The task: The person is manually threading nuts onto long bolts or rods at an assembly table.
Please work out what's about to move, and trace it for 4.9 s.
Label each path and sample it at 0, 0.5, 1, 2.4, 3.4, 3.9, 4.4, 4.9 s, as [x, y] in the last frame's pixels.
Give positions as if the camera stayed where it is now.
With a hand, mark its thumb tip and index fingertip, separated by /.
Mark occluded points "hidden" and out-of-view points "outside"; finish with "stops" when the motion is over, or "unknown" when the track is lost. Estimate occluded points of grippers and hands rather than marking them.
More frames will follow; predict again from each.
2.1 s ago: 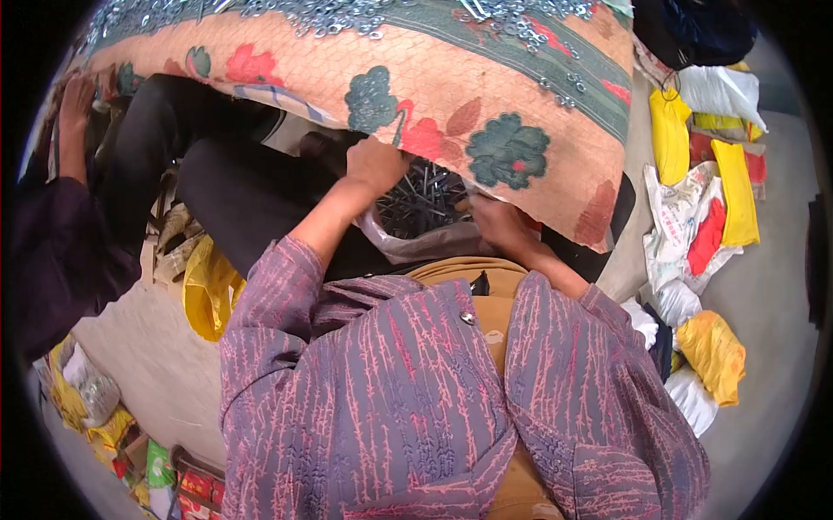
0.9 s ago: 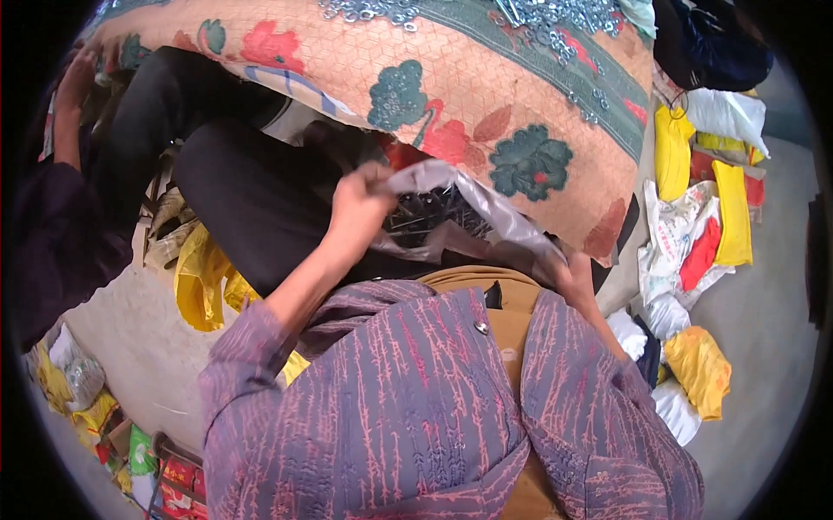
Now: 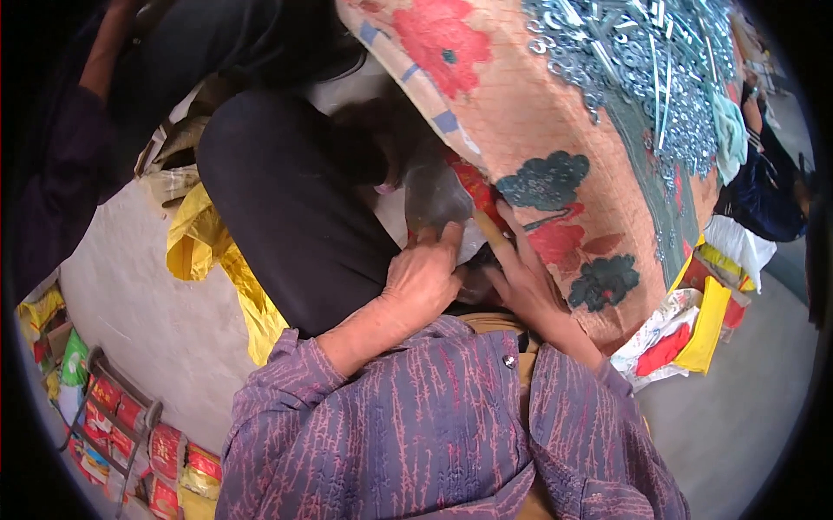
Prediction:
red and white woven sack of bolts: [449, 214] [443, 221] [456, 228] [469, 240] [501, 265] [489, 257] [488, 257] [478, 263]
left hand: [456, 267]/[448, 233] [467, 252]/[459, 232] [463, 271]/[429, 257] [528, 326]/[523, 321] [471, 298]/[463, 288] [457, 244]/[462, 229] [507, 248]/[509, 248] [419, 233]/[430, 237]
right hand: [495, 265]/[485, 217] [472, 229]/[475, 210] [477, 233]/[465, 209] [519, 263]/[502, 263] [552, 321]/[565, 299] [549, 287]/[559, 271] [542, 291]/[548, 277] [560, 318]/[562, 304]

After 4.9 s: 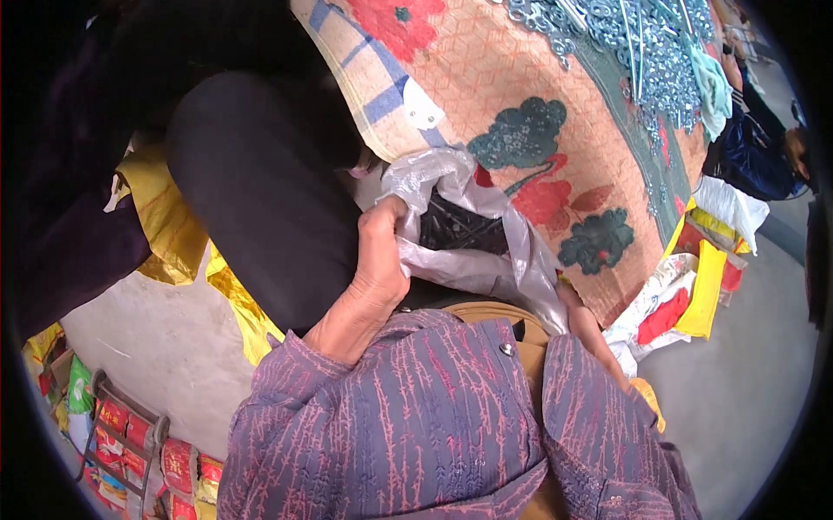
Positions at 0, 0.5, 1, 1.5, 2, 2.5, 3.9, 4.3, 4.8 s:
red and white woven sack of bolts: [466, 234] [489, 224] [481, 227] [481, 230] [478, 244] [479, 249] [512, 276] [512, 244] [508, 238]
left hand: [400, 204]/[413, 208] [492, 182]/[464, 134] [447, 140]/[459, 150] [426, 91]/[447, 86] [422, 165]/[433, 170] [442, 183]/[449, 199] [452, 234]/[454, 265] [442, 119]/[456, 123] [474, 243]/[454, 200]
right hand: [557, 288]/[559, 275] [555, 269]/[552, 258] [548, 273]/[540, 256] [539, 296]/[530, 282] [544, 287]/[538, 274] [543, 295]/[538, 287] [569, 341]/[554, 351] [591, 323]/[584, 317] [554, 333]/[569, 297]

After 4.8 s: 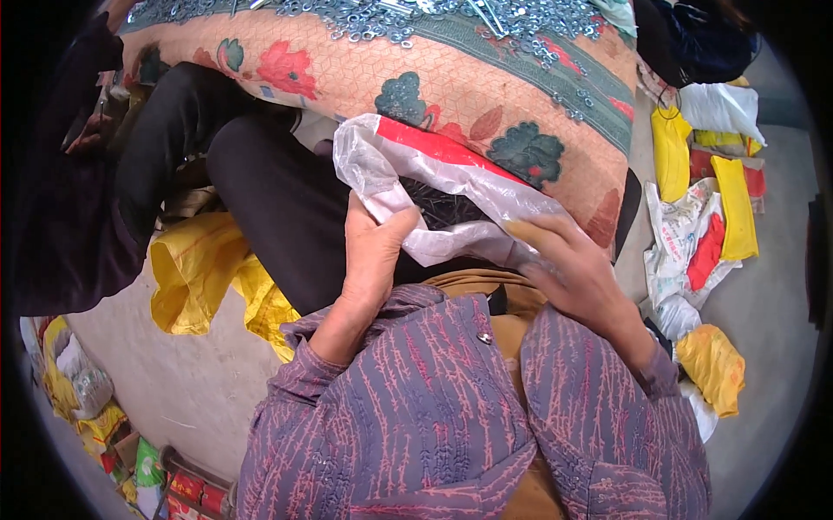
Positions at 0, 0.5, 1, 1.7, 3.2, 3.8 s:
red and white woven sack of bolts: [442, 195] [459, 226] [455, 226] [455, 227] [469, 221] [454, 216]
left hand: [416, 210]/[394, 185] [391, 237]/[399, 207] [425, 196]/[431, 171] [445, 174]/[440, 168] [435, 180]/[431, 173] [409, 251]/[403, 242]
right hand: [530, 270]/[521, 226] [489, 221]/[492, 191] [491, 227]/[497, 193] [520, 225]/[519, 206] [396, 251]/[384, 227] [492, 246]/[480, 216]

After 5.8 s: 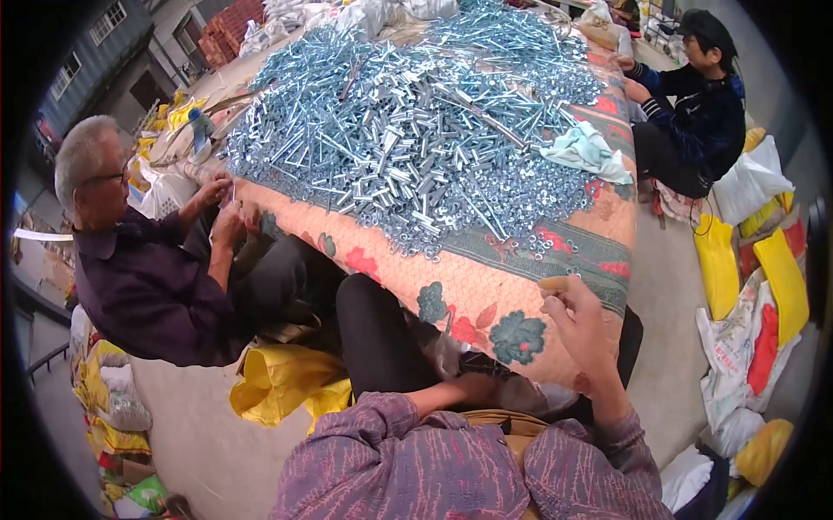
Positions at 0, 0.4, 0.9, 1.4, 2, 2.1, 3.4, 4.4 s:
red and white woven sack of bolts: [501, 377] [500, 388] [493, 381] [490, 381] [479, 368] stops
long steel bolt: [492, 216] [492, 216] [492, 216] [492, 216] [492, 216] [492, 216] hidden [483, 257]
long steel bolt: [479, 214] [479, 214] [479, 214] [479, 214] [479, 214] [479, 214] hidden [479, 268]
left hand: [497, 402]/[491, 396] [496, 380]/[502, 372] [489, 406]/[489, 402] [489, 392]/[503, 375] [357, 461]/[347, 450] [359, 461]/[349, 450] [356, 389]/[354, 393] [452, 260]/[458, 256]
right hand: [549, 300]/[546, 288] [549, 301]/[545, 297] [549, 295]/[544, 288] [489, 237]/[493, 219] [497, 237]/[495, 217] [496, 237]/[494, 218] [500, 222]/[500, 206] [504, 282]/[500, 275]

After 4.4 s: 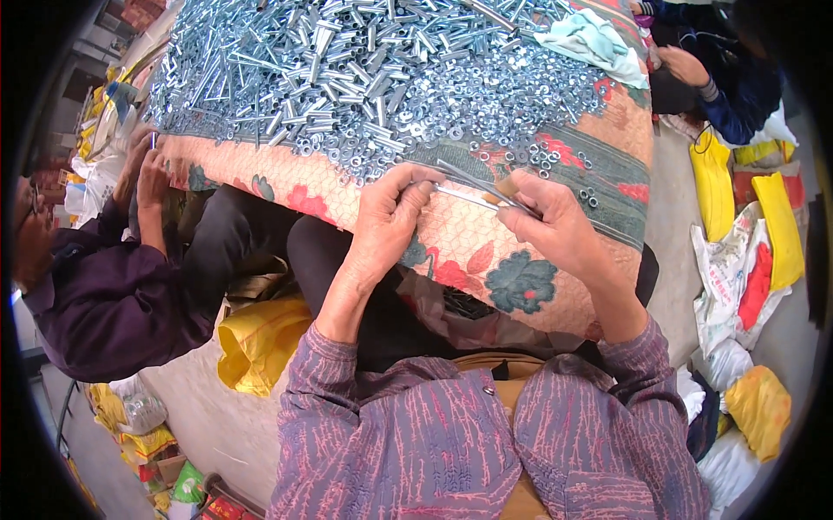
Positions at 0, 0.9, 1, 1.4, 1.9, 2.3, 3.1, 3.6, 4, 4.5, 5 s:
long steel bolt: [469, 179] [417, 121] [432, 122] [472, 196] [415, 192] [368, 174] [367, 165] [398, 178] [434, 187] [443, 181] [455, 216]
long steel bolt: [465, 196] [417, 126] [432, 128] [471, 200] [407, 187] [359, 177] [345, 173] [373, 183] [406, 188] [417, 180] [427, 205]
left hand: [425, 186]/[432, 179] [395, 143]/[387, 132] [409, 159]/[404, 146] [449, 213]/[450, 201] [435, 197]/[462, 191] [404, 195]/[415, 194] [372, 197]/[378, 188] [397, 213]/[407, 205] [420, 219]/[426, 221] [427, 215]/[433, 216] [431, 241]/[438, 242]
right hand: [502, 213]/[494, 203] [492, 190]/[480, 175] [494, 190]/[481, 172] [493, 222]/[476, 210] [424, 196]/[418, 166] [409, 162]/[407, 152] [480, 149]/[474, 136] [469, 164]/[466, 160] [476, 154]/[472, 144] [491, 154]/[481, 150] [484, 174]/[468, 172]

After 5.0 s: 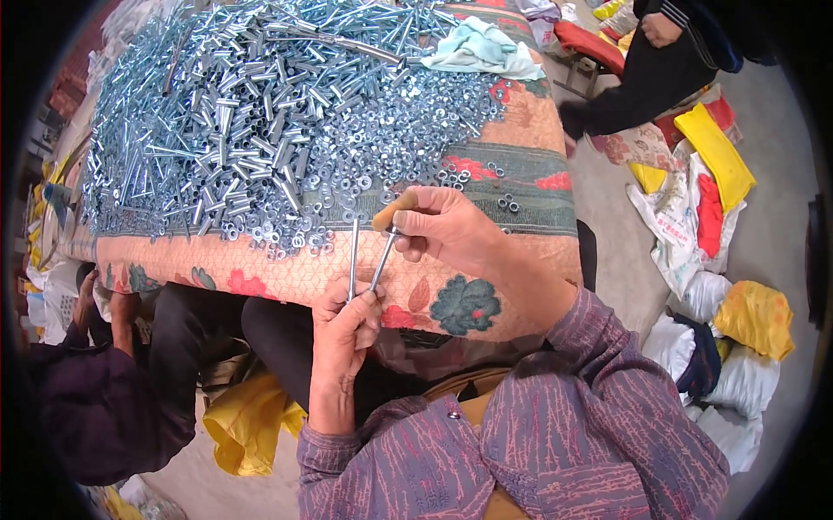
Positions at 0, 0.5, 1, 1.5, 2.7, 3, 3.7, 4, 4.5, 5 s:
long steel bolt: [383, 263] [392, 259] [385, 264] [394, 270] [419, 233] [430, 240] [464, 237] [457, 248] [439, 276] [423, 279]
long steel bolt: [354, 260] [361, 260] [356, 260] [369, 258] [392, 228] [403, 233] [434, 230] [409, 264] [384, 287] [376, 290]
short steel sleeve: hidden hidden hidden hidden hidden hidden [445, 267] [420, 289] [410, 304] [401, 306]
small steel nut: hidden hidden hidden hidden hidden [474, 204] [474, 250] [442, 275] [428, 289] [413, 292]
left hand: [367, 292]/[374, 291] [378, 290]/[381, 292] [368, 293]/[370, 294] [381, 293]/[386, 291] [405, 265]/[410, 267] [416, 270]/[414, 274] [443, 273]/[446, 257] [404, 292]/[408, 296] [402, 317]/[397, 320] [397, 317]/[391, 320]
right hand: [397, 217]/[382, 219] [416, 218]/[404, 215] [417, 221]/[406, 223] [405, 240]/[391, 240] [462, 196]/[471, 194] [483, 203]/[494, 199] [481, 256]/[469, 236] [462, 257]/[447, 242] [441, 272]/[429, 263] [456, 253]/[430, 260]

